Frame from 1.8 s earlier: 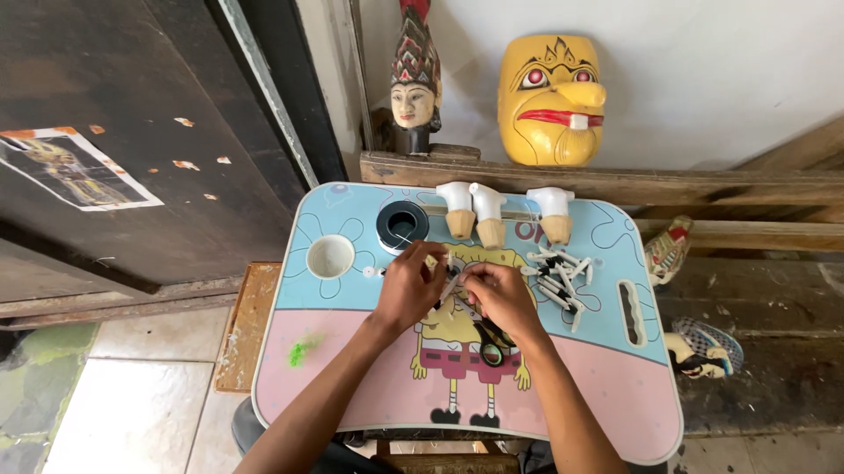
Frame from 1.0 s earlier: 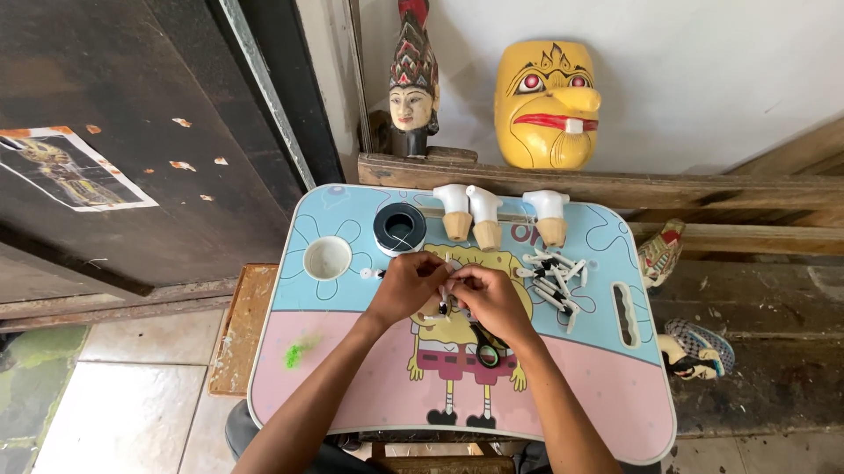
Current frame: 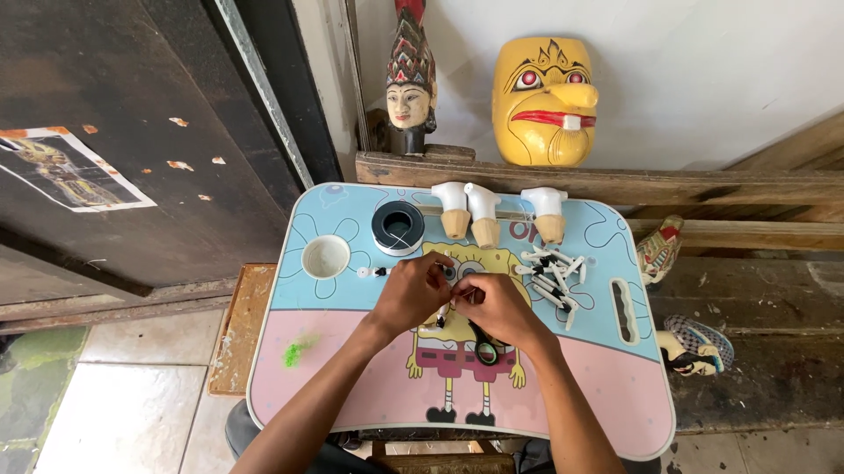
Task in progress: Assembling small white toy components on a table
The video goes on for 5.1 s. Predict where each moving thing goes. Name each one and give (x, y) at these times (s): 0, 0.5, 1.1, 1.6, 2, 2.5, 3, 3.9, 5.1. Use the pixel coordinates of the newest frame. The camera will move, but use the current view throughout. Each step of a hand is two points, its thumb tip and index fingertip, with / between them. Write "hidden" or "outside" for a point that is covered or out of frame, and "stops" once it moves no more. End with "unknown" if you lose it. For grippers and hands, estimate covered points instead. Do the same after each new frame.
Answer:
small white and black puppet arm with thread: (444, 308) (453, 298) (453, 300) (454, 297) (455, 299) (454, 301) (455, 298) (455, 295) (455, 282)
left hand: (444, 288)/(453, 268) (448, 285)/(457, 261) (450, 286)/(462, 256) (452, 283)/(463, 252) (453, 284)/(463, 251) (452, 286)/(464, 254) (451, 283)/(460, 258) (450, 281)/(462, 258) (453, 282)/(448, 247)
right hand: (448, 299)/(450, 301) (464, 288)/(456, 282) (468, 285)/(460, 262) (468, 279)/(463, 256) (465, 280)/(462, 254) (468, 283)/(461, 260) (466, 283)/(460, 256) (484, 277)/(474, 266) (451, 290)/(463, 290)

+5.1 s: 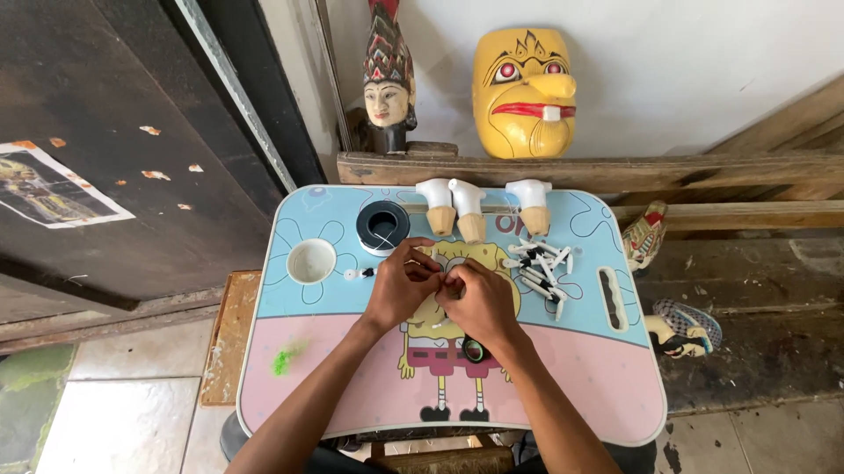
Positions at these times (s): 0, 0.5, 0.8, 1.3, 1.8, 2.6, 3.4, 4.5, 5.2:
left hand: (439, 279)/(433, 245) (436, 276)/(436, 245) (436, 277)/(435, 246) (439, 277)/(440, 248) (441, 280)/(442, 256) (438, 278)/(441, 273) (433, 270)/(447, 261) stops
right hand: (438, 288)/(450, 287) (451, 281)/(449, 274) (453, 276)/(449, 271) (451, 281)/(446, 260) (453, 281)/(445, 265) (452, 279)/(450, 264) (452, 280)/(448, 262) (440, 275)/(444, 270) (447, 276)/(445, 269)

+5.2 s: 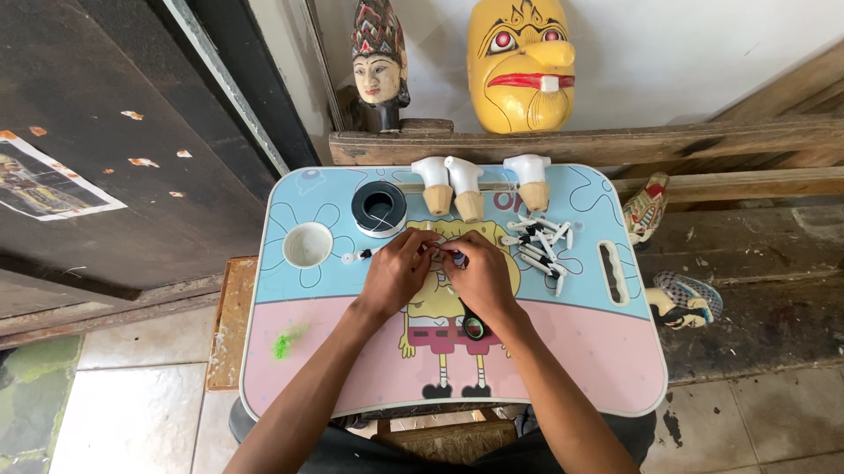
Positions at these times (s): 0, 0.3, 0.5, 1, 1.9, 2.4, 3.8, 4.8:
right hand: (444, 256)/(442, 249) (444, 256)/(441, 248) (444, 255)/(442, 249) (446, 256)/(443, 249) (444, 250)/(448, 237) stops

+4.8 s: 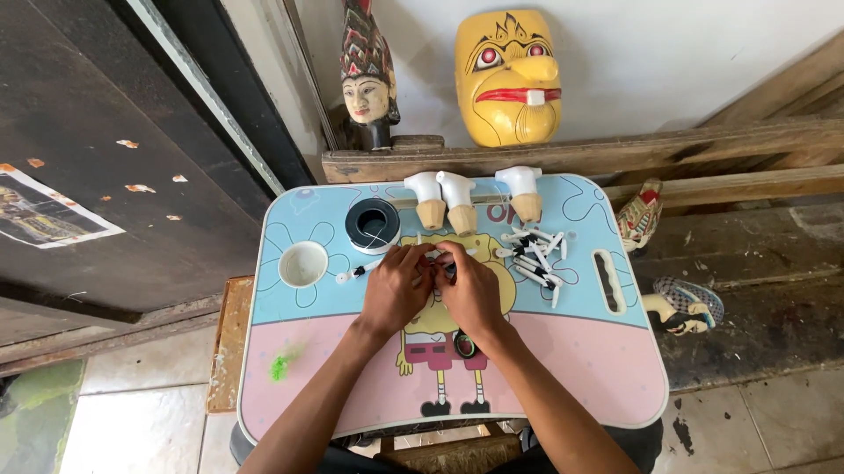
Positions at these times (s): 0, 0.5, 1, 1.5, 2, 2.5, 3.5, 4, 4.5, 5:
left hand: (425, 271)/(432, 249) (426, 273)/(433, 248) (430, 270)/(439, 253) (425, 264)/(434, 260) (430, 262)/(436, 263) (434, 265)/(438, 263) (431, 271)/(438, 264) (432, 269)/(434, 263) (428, 268)/(431, 269) (420, 267)/(425, 270)

